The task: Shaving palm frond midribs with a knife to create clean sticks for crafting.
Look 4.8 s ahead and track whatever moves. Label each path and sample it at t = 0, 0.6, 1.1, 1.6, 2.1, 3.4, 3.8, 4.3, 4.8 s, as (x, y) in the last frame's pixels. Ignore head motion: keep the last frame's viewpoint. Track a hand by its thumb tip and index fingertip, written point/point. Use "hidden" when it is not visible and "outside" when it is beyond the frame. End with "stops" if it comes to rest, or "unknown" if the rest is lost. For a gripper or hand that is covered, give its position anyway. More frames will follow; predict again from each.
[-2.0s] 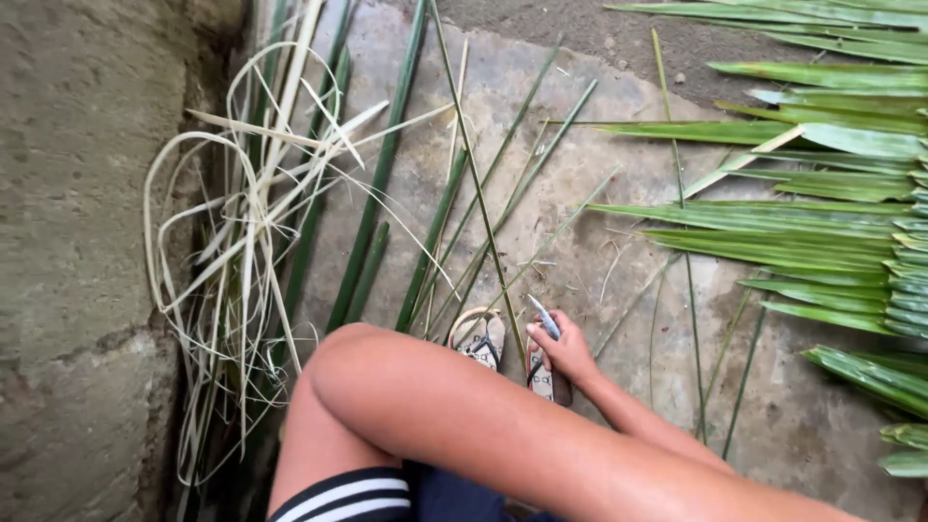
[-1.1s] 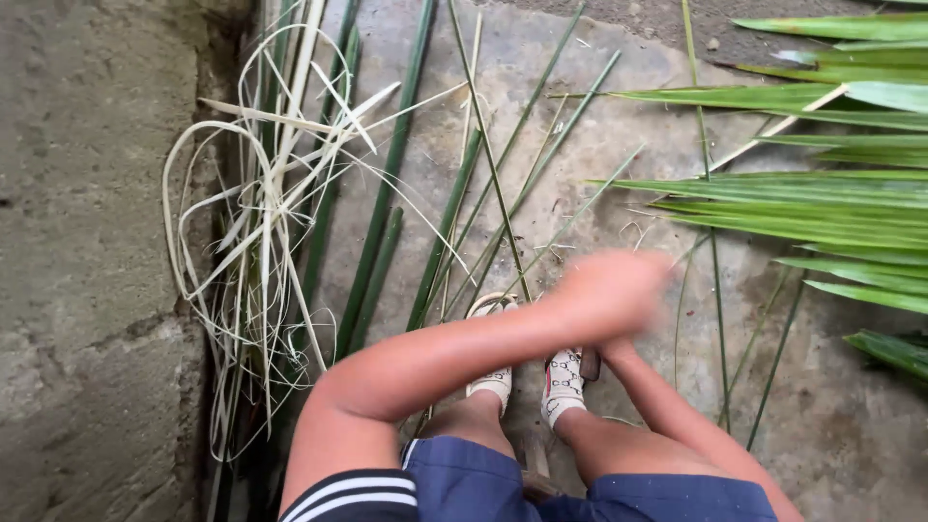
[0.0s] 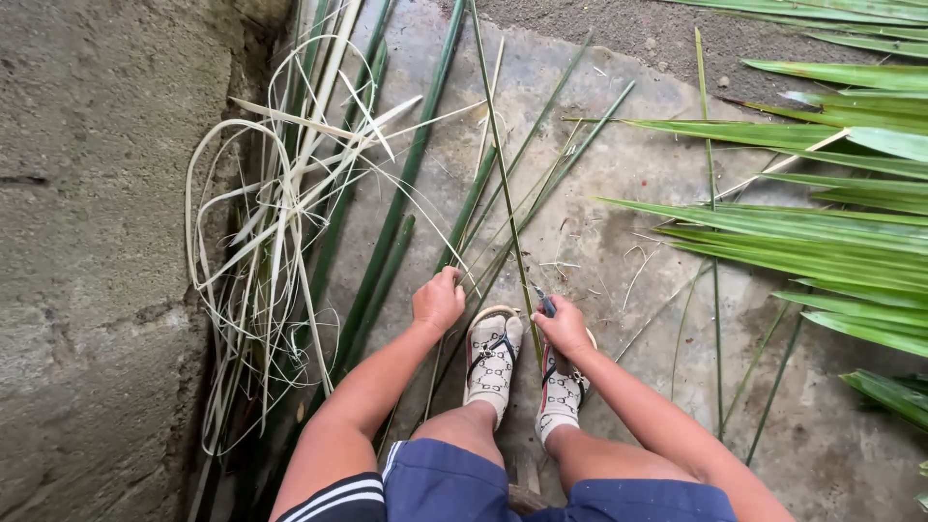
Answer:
knife with wooden handle: (548, 307) (544, 308) (570, 321) (633, 319) (731, 318) (632, 334) (653, 328) (632, 353) (658, 356)
long palm midrib strip: (503, 174) (503, 174) (565, 167) (739, 171) (832, 292) (835, 181) (831, 188) (811, 196) (771, 203)
thin green midrib strip: (551, 188) (551, 188) (556, 195) (576, 194) stops
left hand: (459, 289)/(455, 278) (498, 300)/(493, 283) (490, 286)/(492, 275) (485, 235)/(478, 204) (442, 254)/(433, 239) (581, 307)/(586, 301) (600, 316)/(609, 308) (627, 263)/(634, 273) (670, 261)/(687, 259)
right hand: (537, 315)/(540, 308) (532, 316)/(537, 311) (558, 323)/(559, 311) (616, 311)/(625, 308) (730, 298)/(739, 301) (640, 316)/(636, 319) (653, 301)/(640, 287) (624, 331)/(616, 331) (692, 328)/(624, 334)

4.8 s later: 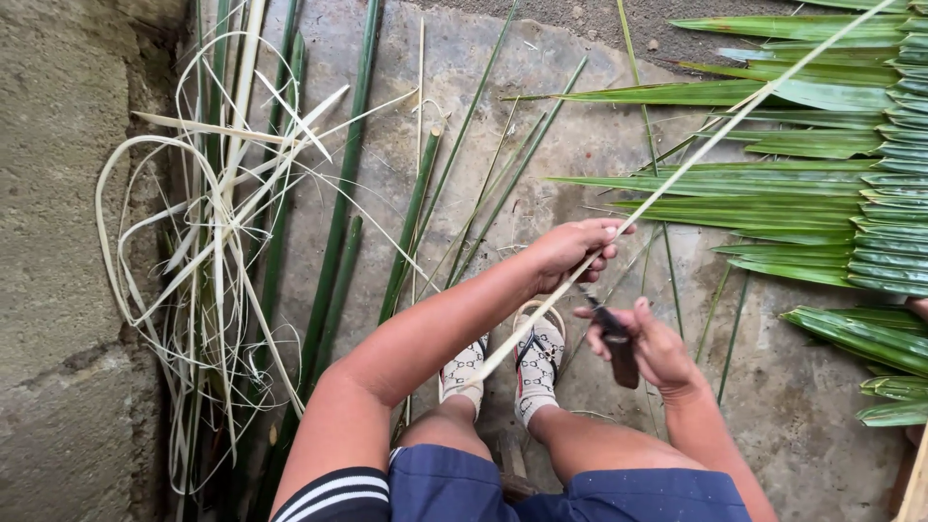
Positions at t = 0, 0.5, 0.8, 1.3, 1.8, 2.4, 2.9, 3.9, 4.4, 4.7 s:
knife with wooden handle: (612, 331) (633, 285) (636, 289) (614, 340) (614, 313) (615, 279) (539, 426) (728, 256) (654, 295) (608, 321)
long palm midrib strip: (682, 171) (673, 191) (680, 201) (666, 188) (655, 170) (659, 159) (644, 144) (769, 204) (732, 168) (741, 194)
short pale midrib offcut: hidden hidden hidden (620, 302) (611, 333) hidden hidden (558, 274) stops
left hand: (614, 233)/(631, 229) (647, 223)/(665, 222) (663, 228)/(686, 225) (650, 211)/(667, 207) (647, 181)/(667, 175) (661, 154)/(687, 146) (658, 126)/(683, 121) (600, 302)/(603, 294) (523, 304)/(528, 305) (536, 302)/(541, 311)
right hand: (640, 298)/(577, 313) (635, 290)/(637, 311) (636, 295)/(635, 312) (602, 337)/(615, 357) (569, 421)/(599, 410) (616, 280)/(632, 294) (535, 428)/(568, 407) (722, 217)/(715, 233) (651, 266)/(657, 261) (607, 297)/(593, 284)

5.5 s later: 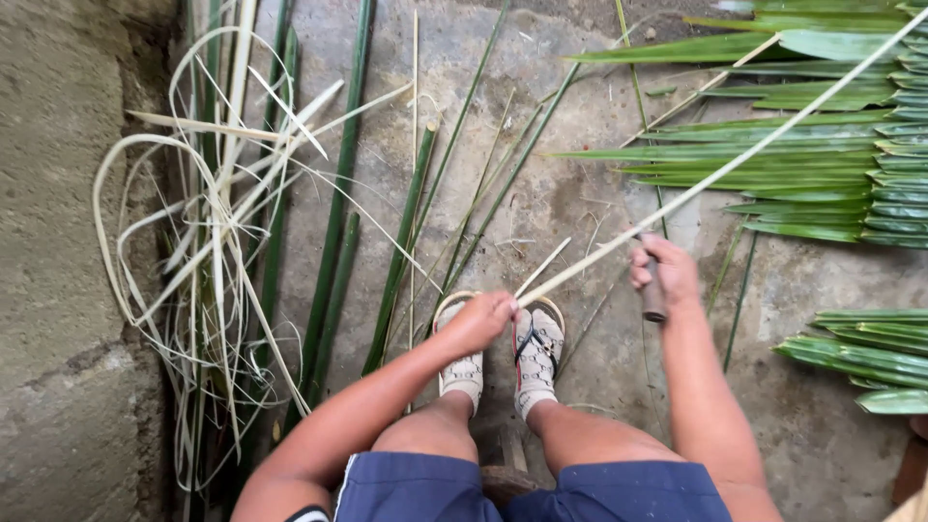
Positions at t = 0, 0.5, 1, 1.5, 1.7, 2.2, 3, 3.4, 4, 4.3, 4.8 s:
knife with wooden handle: (651, 276) (664, 227) (618, 246) (562, 290) (606, 265) (644, 219) (620, 219) (551, 290) (585, 263) (621, 229) (713, 160)
long palm midrib strip: (718, 174) (684, 162) (626, 204) (632, 166) (644, 197) (646, 197) (584, 210) (587, 176) (612, 178) (602, 206) (595, 231)
left hand: (513, 311)/(518, 328) (464, 325)/(466, 342) (390, 402)/(389, 418) (479, 321)/(493, 326) (458, 354)/(473, 362) (415, 388)/(427, 405) (336, 517)/(347, 520) (456, 343)/(470, 324) (465, 345)/(477, 355) (442, 369)/(452, 379) (406, 396)/(414, 411)
right hand: (644, 240)/(641, 240) (657, 199)/(658, 198) (613, 219)/(602, 212) (548, 258)/(546, 256) (602, 233)/(598, 236) (642, 193)/(631, 185) (614, 188)/(603, 179) (541, 260)/(537, 252) (579, 230)/(575, 229) (620, 195)/(615, 191) (719, 123)/(702, 114)

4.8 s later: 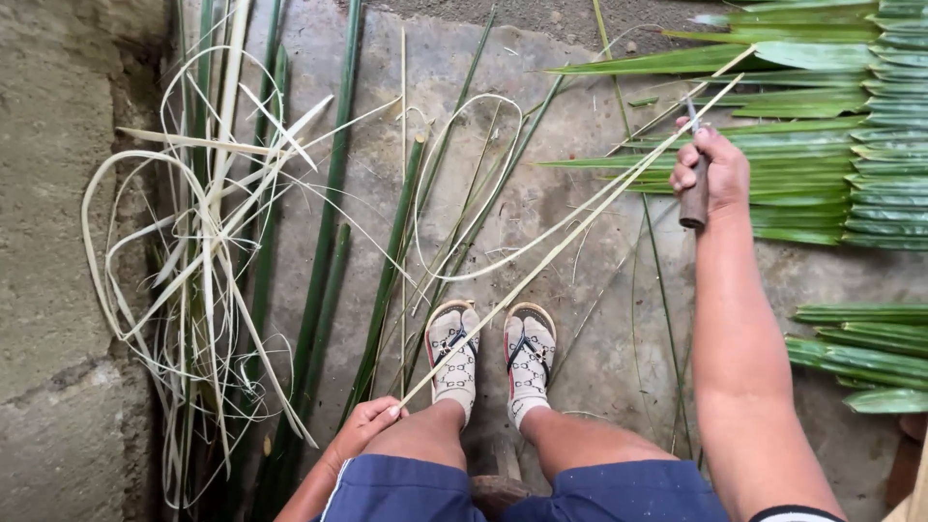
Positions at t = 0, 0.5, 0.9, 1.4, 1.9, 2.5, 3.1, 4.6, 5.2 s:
knife with wooden handle: (695, 167) (853, 92) (666, 192) (564, 283) (550, 301) (538, 300) (564, 277) hidden (546, 314)
long palm midrib strip: (573, 235) (490, 264) (502, 257) (404, 192) stops
long curled pale shaving: (450, 277) (450, 277) (450, 277) (450, 277) (445, 264) hidden (423, 251) (610, 218) (473, 243)
short pale midrib offcut: (520, 279) (520, 279) (520, 279) (520, 279) (520, 279) (527, 279) (490, 262) hidden (383, 322)
left hand: (399, 406)/(407, 421) (369, 439)/(374, 448) (396, 424)/(412, 416) (402, 303)/(423, 290) (421, 241)/(421, 239) (302, 208)/(297, 203) (499, 280)/(501, 270) (433, 240)/(440, 239) (472, 228)/(484, 230)
right hand: (698, 132)/(682, 123) (867, 51)/(853, 37) (658, 166)/(657, 158) (550, 286)/(552, 273) (548, 299)/(550, 290) (533, 296)/(536, 284) (547, 252)/(556, 244) unknown

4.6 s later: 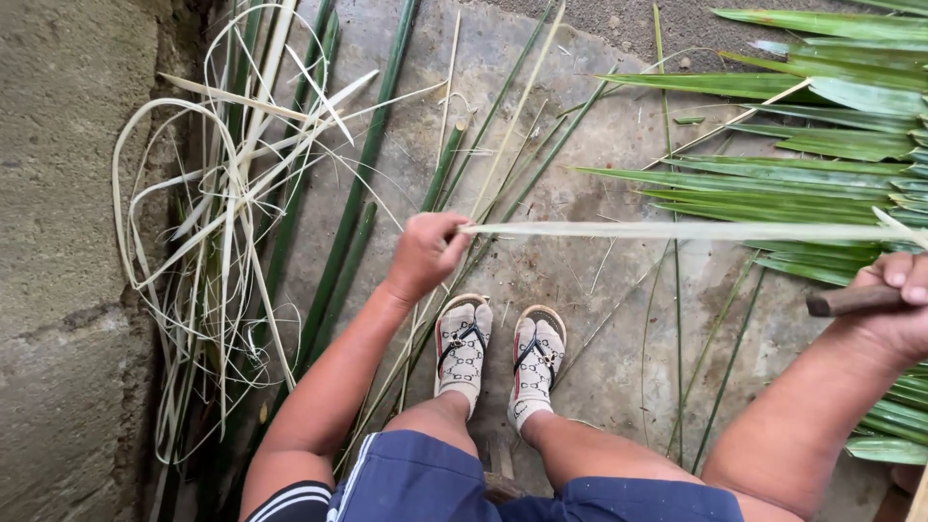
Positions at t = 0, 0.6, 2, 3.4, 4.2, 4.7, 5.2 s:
knife with wooden handle: hidden (572, 319) (593, 288) (551, 273) (565, 284) (560, 288) (569, 286)
long curled pale shaving: (667, 231) (515, 237) (491, 255) (472, 234) (150, 121) stops
short pale midrib offcut: hidden (600, 285) (485, 226) (459, 223) hidden hidden hidden
thick cut green stalk: (434, 196) (434, 196) (434, 196) (434, 196) (434, 196) (414, 233) (369, 215)
thin green midrib strip: (486, 123) (486, 123) (486, 123) (486, 123) (515, 169) (516, 166) (452, 166)
left hand: (471, 229)/(477, 229) (511, 222)/(520, 225) (503, 246)/(495, 254) (459, 263)/(464, 263) (439, 306)/(431, 283) (406, 276)/(398, 262) (399, 265)/(392, 249)

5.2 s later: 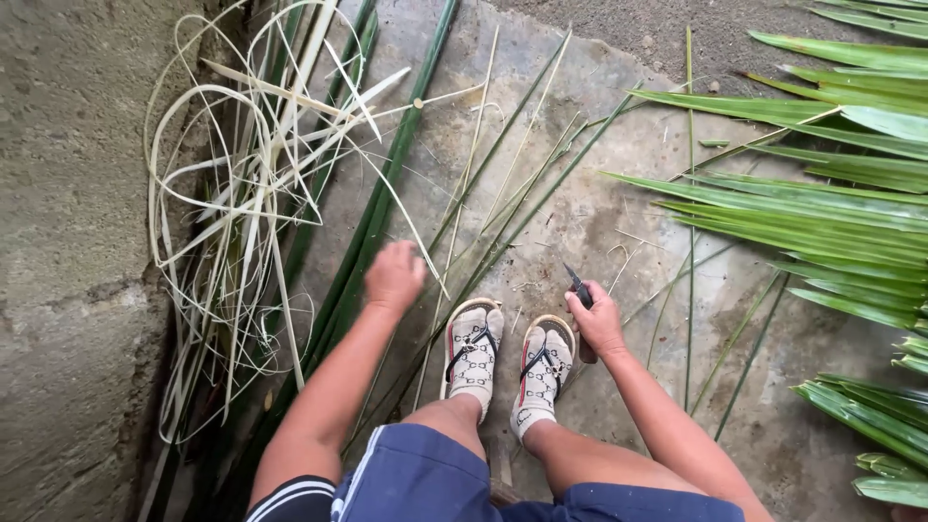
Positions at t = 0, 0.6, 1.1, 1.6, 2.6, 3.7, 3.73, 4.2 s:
knife with wooden handle: (583, 299) (589, 308) (588, 308) (587, 308) (583, 315) (577, 308) (583, 304) (772, 226)
thin green midrib strip: (478, 171) (475, 159) (455, 133) stops
slender yellowish midrib stick: (519, 200) (519, 200) (519, 200) (469, 188) (429, 208) (657, 214) (666, 216) (703, 253)
left hand: (416, 265)/(410, 248) (414, 268)/(414, 267) (450, 295)/(442, 270) (412, 286)/(407, 283) (425, 279)/(420, 276) (529, 317)/(540, 308) (522, 320)/(534, 312) (373, 423)/(385, 427)
right hand: (570, 296)/(570, 292) (577, 305)/(577, 300) (575, 306)/(574, 301) (575, 306)/(573, 302) (572, 311)/(570, 306) (575, 267)/(576, 267) (587, 262)/(586, 264) (791, 186)/(783, 188)

